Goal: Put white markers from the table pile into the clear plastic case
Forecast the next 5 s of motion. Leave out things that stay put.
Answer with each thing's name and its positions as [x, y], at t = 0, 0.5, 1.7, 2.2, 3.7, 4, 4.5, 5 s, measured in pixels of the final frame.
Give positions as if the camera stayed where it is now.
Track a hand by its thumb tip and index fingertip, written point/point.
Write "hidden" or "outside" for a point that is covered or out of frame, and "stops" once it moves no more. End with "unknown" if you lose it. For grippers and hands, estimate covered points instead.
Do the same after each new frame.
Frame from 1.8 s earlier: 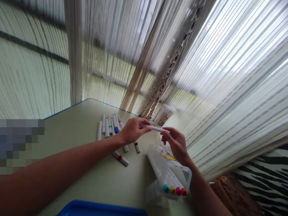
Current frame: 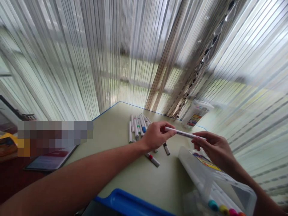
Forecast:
left hand: [178, 133]/[176, 131] [171, 127]/[174, 127] [175, 131]/[175, 131] [174, 129]/[175, 131] [177, 131]/[175, 129] [179, 135]/[176, 132] [179, 132]/[175, 132] [179, 132]/[176, 132]

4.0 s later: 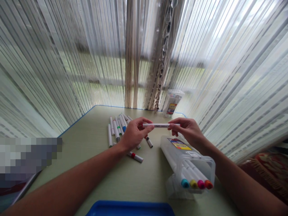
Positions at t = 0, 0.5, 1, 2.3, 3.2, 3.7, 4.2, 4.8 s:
left hand: [155, 127]/[153, 125] [154, 125]/[153, 125] [154, 125]/[153, 126] [154, 127]/[154, 126] [150, 121]/[153, 120] [152, 123]/[153, 121] [156, 127]/[154, 125] [152, 123]/[153, 123]
right hand: [170, 126]/[168, 125] [170, 127]/[168, 125] [171, 126]/[169, 125] [172, 125]/[170, 124] [179, 120]/[173, 119] [177, 121]/[172, 120] [172, 125]/[170, 124] [173, 122]/[170, 123]

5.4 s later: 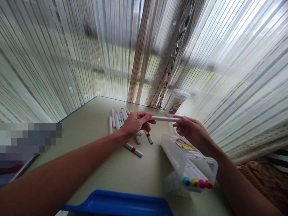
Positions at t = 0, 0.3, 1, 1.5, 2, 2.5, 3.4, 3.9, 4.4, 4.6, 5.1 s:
white marker with red ends: [167, 119] [165, 121] [164, 124] [165, 123] [164, 124] [166, 121] [166, 125] [166, 119] [167, 119] [166, 122] [165, 122]
left hand: [153, 116]/[156, 117] [154, 119]/[155, 120] [159, 124]/[157, 123] [159, 125]/[158, 123] [159, 124]/[157, 123] [157, 120]/[157, 121] [159, 125]/[159, 124] [153, 116]/[157, 116] [156, 118]/[158, 116] [159, 124]/[158, 119] [158, 123]/[158, 121]
right hand: [182, 118]/[174, 117] [176, 122]/[173, 121] [173, 127]/[171, 123] [175, 125]/[171, 124] [174, 126]/[171, 123] [177, 122]/[173, 121] [175, 125]/[175, 124] [181, 120]/[176, 119] [180, 121]/[177, 119] [177, 124]/[176, 123] [177, 123]/[174, 121]

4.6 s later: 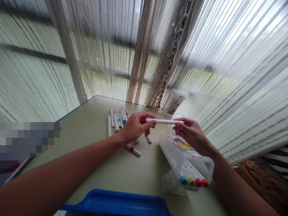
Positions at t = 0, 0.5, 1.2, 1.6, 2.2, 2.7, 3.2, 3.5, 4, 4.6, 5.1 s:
left hand: [158, 123]/[156, 119] [157, 122]/[156, 120] [157, 122]/[157, 122] [156, 120]/[156, 121] [154, 118]/[156, 118] [159, 126]/[156, 124] [154, 121]/[157, 120] [158, 126]/[156, 122] [158, 122]/[156, 122] [155, 118]/[157, 118] [158, 126]/[157, 123]

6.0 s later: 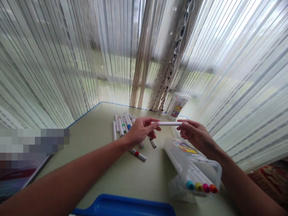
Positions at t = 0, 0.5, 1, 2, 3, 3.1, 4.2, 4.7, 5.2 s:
white marker with red ends: [169, 124] [169, 126] [170, 125] [169, 129] [169, 127] [169, 125] [170, 124] [173, 131] [173, 128]
left hand: [160, 124]/[161, 123] [163, 127]/[161, 127] [156, 123]/[160, 124] [164, 132]/[161, 129] [162, 126]/[161, 126] [162, 125]/[161, 126] [163, 126]/[161, 122] [174, 137]/[173, 131] [166, 134]/[164, 131]
right hand: [182, 124]/[178, 122] [179, 127]/[178, 127] [184, 124]/[178, 123] [179, 129]/[179, 127] [180, 128]/[178, 126] [180, 127]/[178, 125] [180, 128]/[179, 124] [182, 132]/[180, 127] [184, 130]/[184, 127]

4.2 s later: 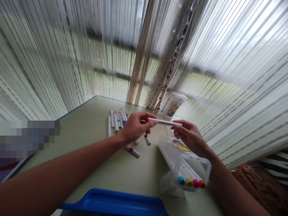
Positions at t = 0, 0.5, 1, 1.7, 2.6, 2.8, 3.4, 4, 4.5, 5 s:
white marker with red ends: [165, 122] [168, 129] [168, 127] [171, 131] [172, 130] [172, 128] [166, 126] [164, 126] [166, 130] [170, 130]
left hand: [158, 123]/[157, 120] [169, 135]/[168, 129] [161, 131]/[159, 128] [155, 133]/[157, 129] [156, 132]/[156, 129] [155, 131]/[156, 128] [156, 128]/[155, 125] [159, 128]/[157, 124] [162, 132]/[163, 129] [156, 133]/[156, 129]
right hand: [175, 126]/[174, 123] [177, 131]/[175, 126] [179, 129]/[178, 126] [186, 141]/[182, 132] [187, 138]/[182, 129] [186, 135]/[181, 128] [178, 128]/[174, 126] [175, 132]/[171, 126] [177, 132]/[177, 128] [180, 138]/[178, 131]

